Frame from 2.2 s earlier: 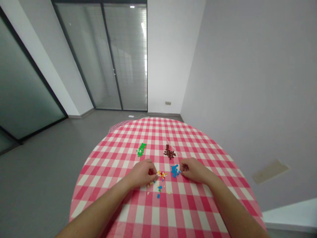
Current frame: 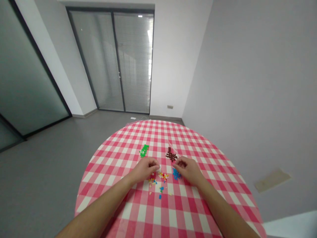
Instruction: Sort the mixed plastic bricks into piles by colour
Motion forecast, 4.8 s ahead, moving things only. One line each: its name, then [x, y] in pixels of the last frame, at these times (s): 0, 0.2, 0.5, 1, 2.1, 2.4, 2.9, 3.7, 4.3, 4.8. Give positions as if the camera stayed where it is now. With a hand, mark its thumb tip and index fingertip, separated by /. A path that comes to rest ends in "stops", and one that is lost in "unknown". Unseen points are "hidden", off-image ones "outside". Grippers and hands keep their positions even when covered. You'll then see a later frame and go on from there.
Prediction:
small blue brick: [160, 168] [161, 168] [162, 171] [176, 159] [179, 174] [181, 175] stops
right hand: [174, 165]/[175, 166] [164, 171]/[163, 169] [164, 172]/[163, 174] [178, 160]/[176, 159] [181, 174]/[179, 175] [184, 176]/[181, 177] [184, 178]/[182, 179] stops

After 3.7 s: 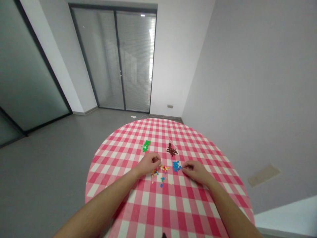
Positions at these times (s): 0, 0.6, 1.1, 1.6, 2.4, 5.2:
left hand: [160, 163]/[160, 164] [160, 163]/[161, 164] [160, 163]/[161, 164] [160, 163]/[161, 164] [160, 163]/[161, 164] outside
right hand: [184, 170]/[181, 171] [184, 170]/[181, 171] [183, 170]/[182, 172] [183, 171]/[181, 173] [155, 204]/[161, 211] [171, 184]/[170, 185]

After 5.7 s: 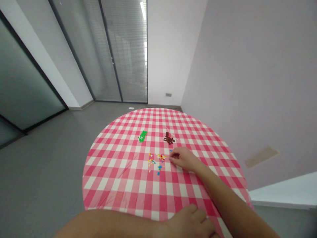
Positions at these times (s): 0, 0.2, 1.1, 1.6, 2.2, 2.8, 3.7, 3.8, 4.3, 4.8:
left hand: outside/[210, 235] outside/[205, 235] [156, 147]/[159, 146] [156, 149]/[159, 150] [160, 151]/[164, 150] [150, 147]/[150, 148] [149, 148]/[150, 149] [149, 148]/[150, 149] [148, 145]/[149, 146] [148, 145]/[149, 146]
right hand: [171, 159]/[171, 161] [172, 154]/[172, 154] [172, 150]/[170, 149] [169, 148]/[168, 146] [163, 152]/[166, 152] [165, 150]/[167, 152] [131, 171]/[132, 175] [139, 166]/[140, 169] [143, 179]/[145, 183] [125, 231]/[132, 235]

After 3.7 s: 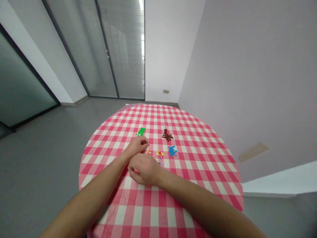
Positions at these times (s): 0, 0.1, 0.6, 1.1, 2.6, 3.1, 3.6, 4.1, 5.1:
right hand: [130, 169]/[131, 172] [138, 163]/[139, 166] [142, 176]/[144, 180] [124, 228]/[132, 231] [147, 230]/[153, 237] [143, 235]/outside outside [160, 200]/[160, 205] [158, 171]/[157, 173]

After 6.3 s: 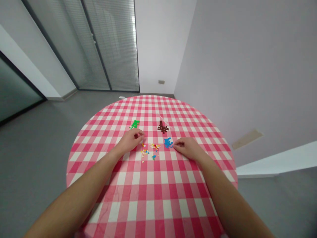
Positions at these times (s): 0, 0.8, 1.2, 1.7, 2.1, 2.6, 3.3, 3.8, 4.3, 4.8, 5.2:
small blue brick: [154, 157] [154, 157] [155, 156] [156, 156] [156, 154] [156, 151] [157, 151] [177, 138] [174, 141] [173, 141] hidden
left hand: [143, 136]/[144, 136] [146, 141]/[146, 142] [149, 150]/[152, 151] [146, 148]/[150, 150] [147, 148]/[150, 150] [154, 151]/[155, 153] [154, 150]/[155, 153] [142, 137]/[143, 140] [141, 137]/[143, 137] [143, 137]/[147, 134] [140, 138]/[143, 136]
right hand: [174, 145]/[173, 147] [173, 144]/[171, 146] [155, 159]/[154, 160] [157, 156]/[155, 156] [155, 156]/[156, 157] [157, 151]/[157, 153] [157, 152]/[155, 153] [178, 138]/[177, 140] [176, 140]/[174, 142] [160, 152]/[158, 152] [157, 157]/[156, 158]

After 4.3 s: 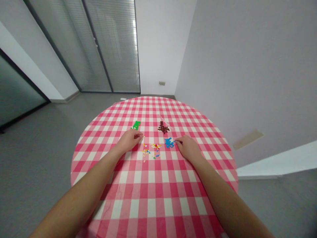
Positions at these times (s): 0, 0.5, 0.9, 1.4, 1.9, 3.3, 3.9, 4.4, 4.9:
small blue brick: [158, 156] [158, 156] [157, 156] [171, 141] [178, 141] [175, 142] [175, 142] [175, 142] hidden
left hand: [142, 137]/[144, 137] [144, 137]/[148, 134] [141, 139]/[144, 136] [146, 140]/[146, 141] [149, 146]/[151, 148] [147, 153]/[148, 158] [147, 154]/[148, 158] [147, 153]/[149, 156] [148, 154]/[148, 159]
right hand: [177, 141]/[174, 142] [161, 152]/[159, 152] [158, 157]/[157, 158] [171, 144]/[170, 145] [180, 142]/[179, 141] [159, 152]/[159, 153] [158, 152]/[158, 154] [156, 153]/[158, 155] [169, 146]/[168, 147]

